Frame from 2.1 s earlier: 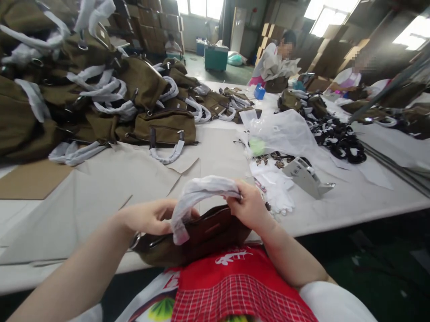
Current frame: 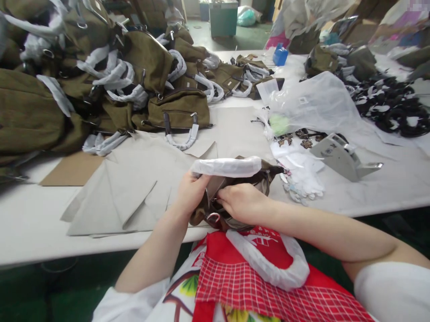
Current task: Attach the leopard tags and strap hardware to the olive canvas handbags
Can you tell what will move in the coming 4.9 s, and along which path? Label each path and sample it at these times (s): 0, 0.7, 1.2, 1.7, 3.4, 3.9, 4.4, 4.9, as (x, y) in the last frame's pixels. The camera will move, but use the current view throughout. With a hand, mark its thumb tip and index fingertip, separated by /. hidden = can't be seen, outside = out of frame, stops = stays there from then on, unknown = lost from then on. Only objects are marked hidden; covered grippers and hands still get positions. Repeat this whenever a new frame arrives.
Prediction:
olive canvas handbag with white-wrapped handles: (232, 192) (229, 191) (223, 189) (218, 187) (212, 193) (220, 193) (216, 190) (226, 177)
left hand: (215, 170)/(215, 171) (207, 176)/(207, 175) unknown
right hand: (221, 201)/(224, 204) (217, 196)/(213, 194) (274, 167)/(272, 165) (275, 172)/(271, 173) (210, 191)/(214, 194) (221, 179)/(218, 176) (208, 211)/(214, 215) unknown

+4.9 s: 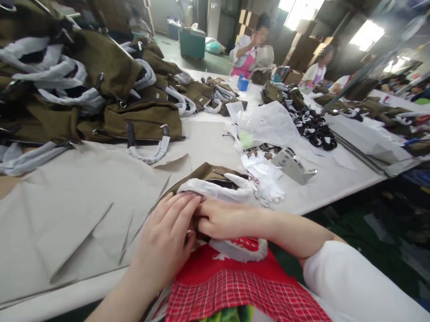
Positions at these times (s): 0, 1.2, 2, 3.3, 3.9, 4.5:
olive canvas handbag with white-wrapped handles: (205, 192) (190, 208) (198, 211) (189, 211) (191, 203) (197, 202)
left hand: (189, 230)/(204, 206) (217, 204)/(216, 214) (207, 203)/(208, 202) (209, 202)/(210, 207) (211, 216)/(219, 206) (219, 221)/(224, 217)

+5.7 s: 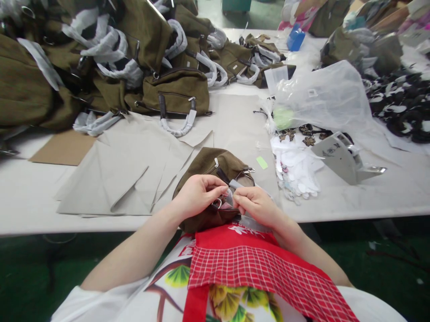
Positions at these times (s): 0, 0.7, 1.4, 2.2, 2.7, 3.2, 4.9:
olive canvas handbag with white-wrapped handles: (210, 183) (208, 179) (209, 181) (212, 185) (210, 191) (223, 189) (239, 165)
left hand: (228, 189)/(229, 191) (221, 201)/(227, 196) (224, 203)/(230, 203) (224, 205)/(223, 214) (228, 185)/(226, 191) (253, 179)/(251, 178) (304, 128)/(304, 124)
right hand: (237, 198)/(238, 210) (227, 202)/(233, 215) (231, 204)/(233, 216) (230, 203)/(231, 207) (236, 195)/(231, 203) (255, 197)/(248, 205) (271, 187)/(263, 193)

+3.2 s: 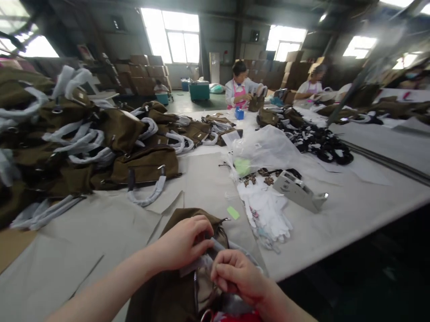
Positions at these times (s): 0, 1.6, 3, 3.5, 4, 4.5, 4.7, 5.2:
olive canvas handbag with white-wrapped handles: (185, 264) (221, 219) (155, 257) stops
coiled black strap with white wrap: hidden (263, 166) (212, 257) (212, 258) (205, 265) (200, 263) (199, 246) (197, 234)
left hand: (212, 243)/(212, 241) (254, 175)/(254, 172) (194, 241)/(203, 234) (185, 237)/(194, 251) (184, 255)/(195, 249) (180, 236)/(187, 253) (176, 264)/(181, 252) (182, 267)/(184, 252)
right hand: (214, 266)/(213, 278) (239, 243)/(236, 251) (225, 230)/(216, 263) (230, 231)/(227, 264) (219, 238)/(218, 270) (215, 237)/(213, 263) (217, 224)/(213, 246) (207, 258)/(199, 258)

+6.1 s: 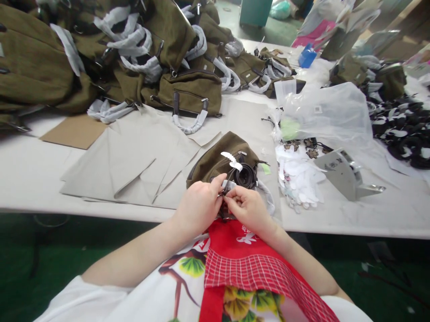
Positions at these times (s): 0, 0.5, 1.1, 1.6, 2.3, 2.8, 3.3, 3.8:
left hand: (218, 196)/(225, 177) (217, 198)/(226, 189) (234, 190)/(237, 182) (241, 190)/(235, 194) (242, 199)/(244, 206) (241, 201)/(244, 206) stops
right hand: (227, 199)/(228, 205) (222, 210)/(223, 191) (235, 192)/(232, 196) (245, 194)/(243, 183) (248, 202)/(246, 201) stops

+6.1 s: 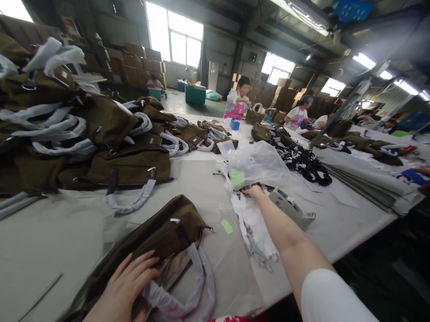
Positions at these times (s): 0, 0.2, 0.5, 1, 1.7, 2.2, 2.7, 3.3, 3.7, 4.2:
leopard tag with ring and loop: hidden (257, 188) (263, 205) (227, 250) (223, 265) (205, 279) (199, 272) (212, 295) (212, 279) (224, 290)
left hand: (135, 301)/(160, 274) (159, 295)/(171, 266) (206, 276)/(208, 248) (209, 263)/(211, 257) (212, 284)/(211, 292) (214, 286)/(214, 296) unknown

